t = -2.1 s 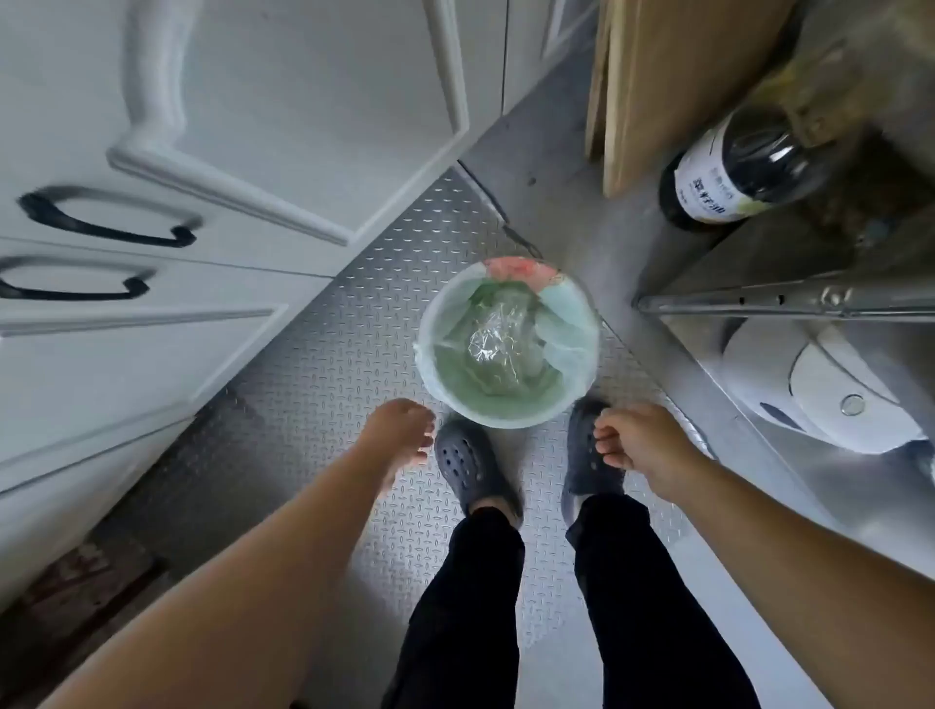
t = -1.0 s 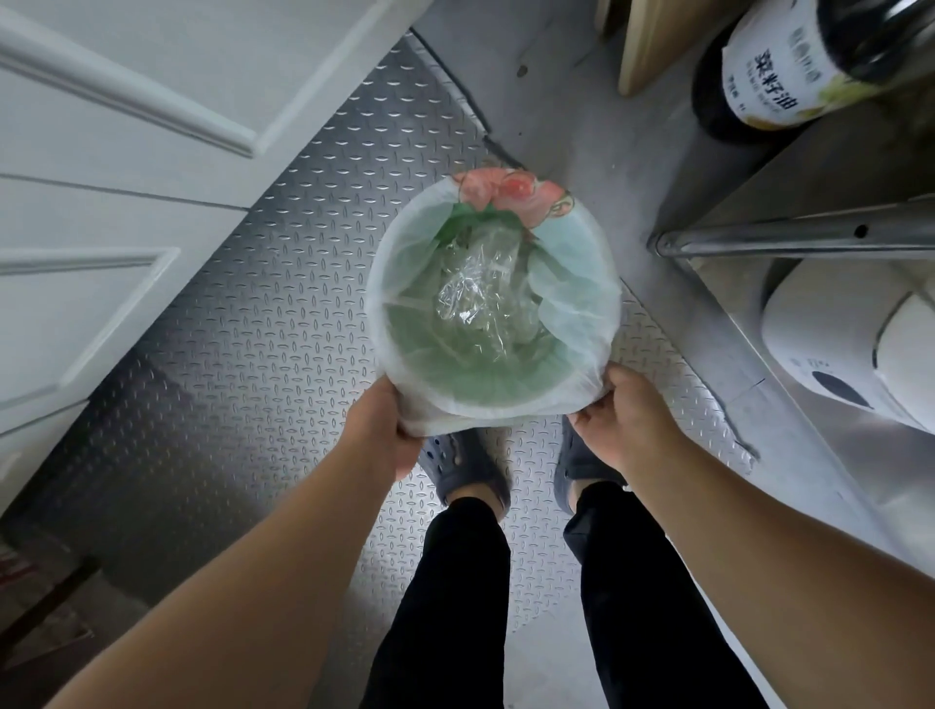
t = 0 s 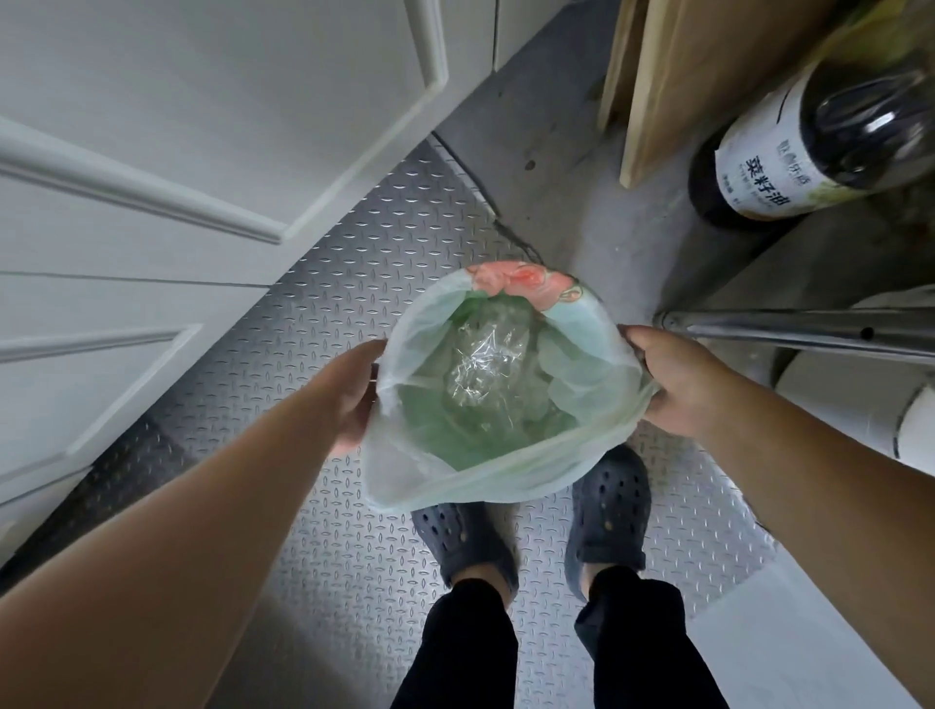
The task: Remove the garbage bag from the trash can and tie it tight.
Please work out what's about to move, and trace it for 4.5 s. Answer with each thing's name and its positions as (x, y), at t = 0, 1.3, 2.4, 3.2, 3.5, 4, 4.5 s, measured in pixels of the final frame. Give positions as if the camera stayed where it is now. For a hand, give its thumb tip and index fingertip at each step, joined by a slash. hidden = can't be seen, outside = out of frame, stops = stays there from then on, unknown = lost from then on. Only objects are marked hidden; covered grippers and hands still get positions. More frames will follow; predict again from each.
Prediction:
white and green plastic garbage bag: (500, 383) (512, 401) (511, 372) (519, 371) (503, 369) (502, 387) (512, 411)
left hand: (403, 356)/(419, 380) (313, 337)/(331, 358) (462, 380)/(445, 338) (330, 329)/(353, 303) (336, 317)/(361, 292) (406, 292)/(419, 303) (454, 301)/(470, 321)
right hand: (611, 333)/(592, 340) (696, 369)/(705, 349) (557, 395)/(566, 336) (712, 323)/(684, 298) (692, 263)/(688, 309) (551, 305)/(534, 308) (497, 319)/(485, 339)

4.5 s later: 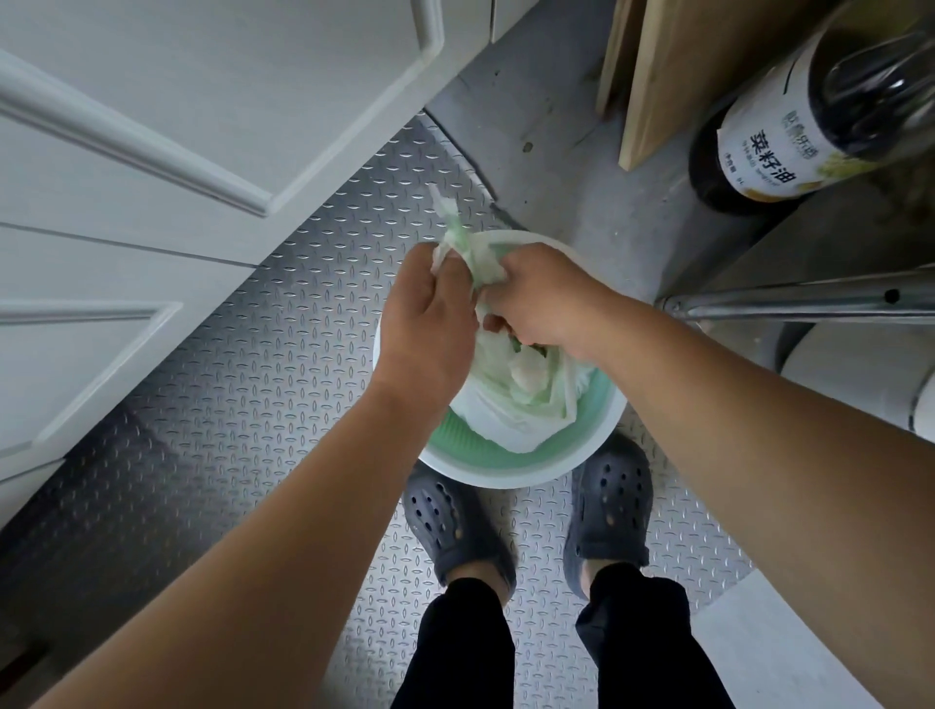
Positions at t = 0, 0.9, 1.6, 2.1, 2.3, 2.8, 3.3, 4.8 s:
white and green plastic garbage bag: (514, 374) (531, 407) (519, 368) (528, 337) (543, 379) (524, 375) (533, 378) (505, 360)
left hand: (451, 263)/(468, 283) (512, 219)/(522, 230) (492, 306)/(479, 257) (561, 352)/(506, 264) (546, 336)/(510, 288) (504, 330)/(515, 343) (530, 345)/(513, 327) (392, 289)/(413, 333)
right hand: (495, 291)/(482, 312) (439, 408)/(416, 358) (499, 293)/(477, 295) (522, 264)/(492, 278) (543, 259)/(512, 291) (546, 269)/(522, 296) (544, 324)/(513, 312) (601, 340)/(587, 357)

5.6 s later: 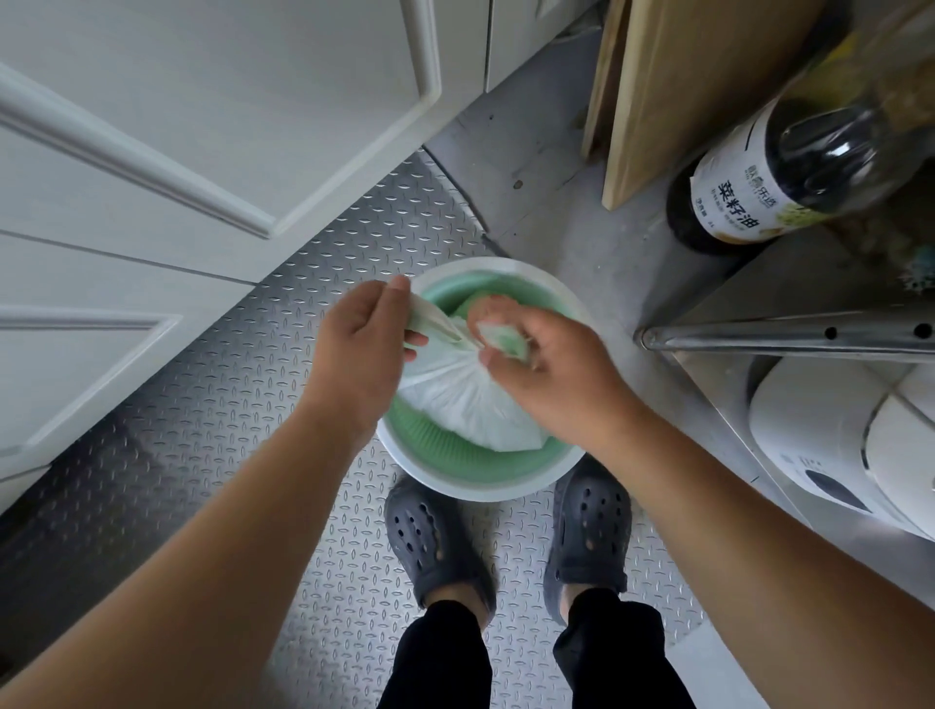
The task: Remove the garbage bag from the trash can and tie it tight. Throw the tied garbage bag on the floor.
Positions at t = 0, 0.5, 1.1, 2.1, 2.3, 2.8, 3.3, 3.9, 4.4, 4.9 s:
white and green plastic garbage bag: (467, 377) (458, 385) (508, 602) hidden hidden hidden hidden hidden hidden hidden
left hand: (399, 278)/(418, 311) (386, 325)/(407, 360) outside unknown
right hand: (483, 352)/(480, 335) (473, 362)/(481, 367) (682, 521)/(622, 503) unknown

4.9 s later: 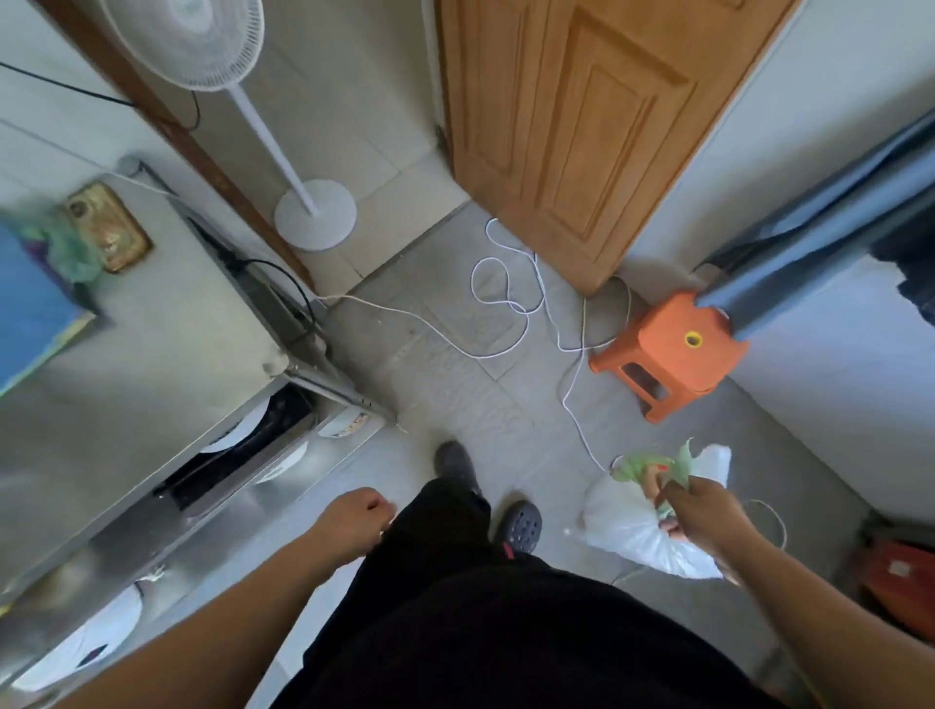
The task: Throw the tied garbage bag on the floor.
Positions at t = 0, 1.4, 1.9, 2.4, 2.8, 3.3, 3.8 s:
white and green plastic garbage bag: (646, 515) (410, 215) (387, 310) (351, 329) (353, 329) stops
left hand: (389, 507)/(387, 525) (424, 319)/(433, 325) (436, 339)/(438, 347) (395, 340)/(400, 350) (395, 340)/(401, 348) (404, 322)/(410, 329) (379, 326)/(395, 338)
right hand: (668, 492)/(656, 510) (407, 198)/(423, 205) (355, 288)/(366, 296) (340, 309)/(336, 311) (346, 307)/(341, 306) (375, 266)/(380, 257) (407, 184)/(420, 173)

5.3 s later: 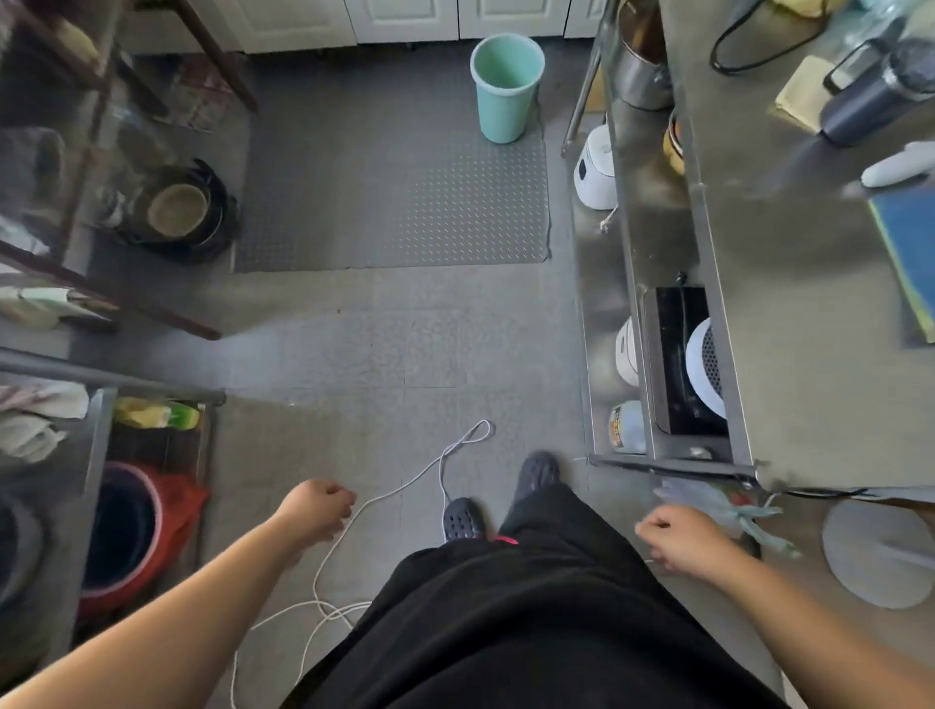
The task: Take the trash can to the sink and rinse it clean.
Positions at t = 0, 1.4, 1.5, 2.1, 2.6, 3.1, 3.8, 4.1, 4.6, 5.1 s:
green trash can with white rim: (505, 85) (505, 85) (505, 85) (505, 85) (505, 85) (506, 79) (439, 21) outside outside (376, 28)
left hand: (345, 503)/(348, 513) (345, 30)/(346, 36) (368, 22)/(369, 30) outside (477, 69)/(469, 84) (486, 94)/(484, 97) (409, 33)/(407, 40) outside outside (403, 32)/(400, 33)
right hand: (643, 534)/(655, 551) (558, 132)/(566, 119) (564, 122)/(570, 117) outside (517, 102)/(517, 101) (514, 119)/(514, 123) (510, 19)/(514, 24) outside outside outside

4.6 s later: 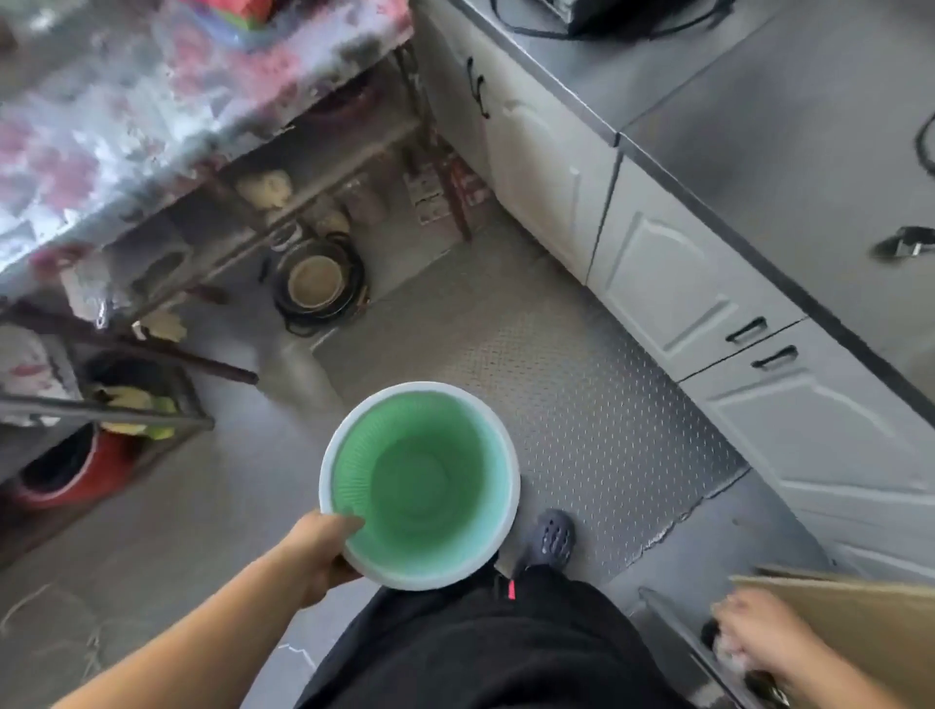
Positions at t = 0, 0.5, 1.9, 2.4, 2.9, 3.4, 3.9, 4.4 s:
green trash can with white rim: (419, 484) (316, 559) outside outside outside outside outside outside
left hand: (358, 529)/(362, 526) (288, 637)/(293, 627) outside outside outside outside outside outside
right hand: (724, 625)/(739, 643) (511, 455)/(520, 463) (41, 423)/(44, 416) outside outside outside outside outside

